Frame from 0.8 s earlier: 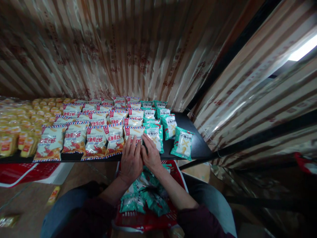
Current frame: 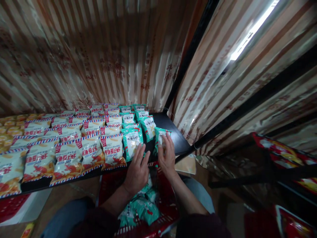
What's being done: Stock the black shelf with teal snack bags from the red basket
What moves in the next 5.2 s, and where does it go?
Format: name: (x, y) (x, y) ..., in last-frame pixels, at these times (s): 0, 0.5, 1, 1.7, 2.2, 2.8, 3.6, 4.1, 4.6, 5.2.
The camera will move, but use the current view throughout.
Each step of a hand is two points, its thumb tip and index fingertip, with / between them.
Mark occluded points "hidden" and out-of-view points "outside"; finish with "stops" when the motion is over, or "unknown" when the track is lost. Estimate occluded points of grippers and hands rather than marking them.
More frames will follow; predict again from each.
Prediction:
teal snack bag: (162, 141) (164, 142) (157, 133) (153, 132) (151, 133) (151, 134) (152, 135) stops
left hand: (145, 164)/(151, 152) (161, 160)/(163, 147) (156, 154)/(159, 138) (157, 155)/(155, 137) (155, 154)/(154, 137) (155, 154)/(153, 137) (155, 155)/(154, 138) (156, 156)/(157, 139) (160, 188)/(170, 180) (147, 184)/(146, 173)
right hand: (161, 146)/(162, 136) (172, 140)/(173, 135) (165, 132)/(167, 125) (160, 130)/(157, 127) (159, 131)/(154, 128) (158, 134)/(155, 129) (155, 136)/(158, 127) (158, 136)/(161, 129) (172, 144)/(169, 136) (160, 170)/(156, 168)

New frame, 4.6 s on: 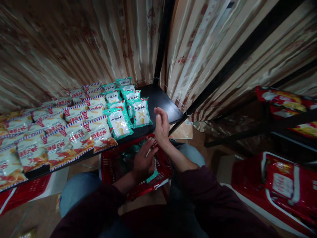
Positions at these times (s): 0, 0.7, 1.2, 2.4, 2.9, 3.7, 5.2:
teal snack bag: hidden (145, 149) (143, 149) (142, 156) (141, 159) (138, 161) (137, 160)
left hand: (151, 158)/(160, 149) (143, 155)/(142, 146) (143, 157)/(143, 147) (138, 155)/(135, 145) (137, 157)/(131, 148) (139, 156)/(136, 149) (132, 153)/(133, 152)
right hand: (159, 115)/(157, 107) (154, 142)/(152, 140) (149, 143)/(148, 142) (145, 143)/(141, 148) (142, 144)/(140, 151) (141, 144)/(142, 154) (140, 152)/(138, 153)

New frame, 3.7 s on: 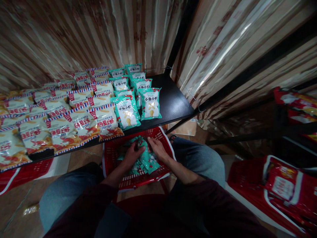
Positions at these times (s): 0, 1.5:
left hand: (145, 148)/(142, 140) (138, 144)/(138, 143)
right hand: (148, 137)/(148, 146) (146, 143)/(143, 145)

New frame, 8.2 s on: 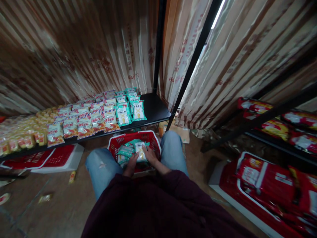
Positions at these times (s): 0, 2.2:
teal snack bag: (141, 151) (134, 152)
left hand: (139, 151)/(141, 151) (132, 151)/(132, 151)

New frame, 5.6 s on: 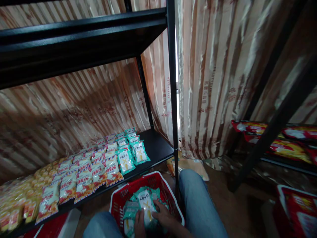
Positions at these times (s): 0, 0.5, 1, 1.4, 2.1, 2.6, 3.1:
teal snack bag: (147, 205) (148, 200) (150, 195) (156, 187) (160, 170) (161, 158) (159, 150)

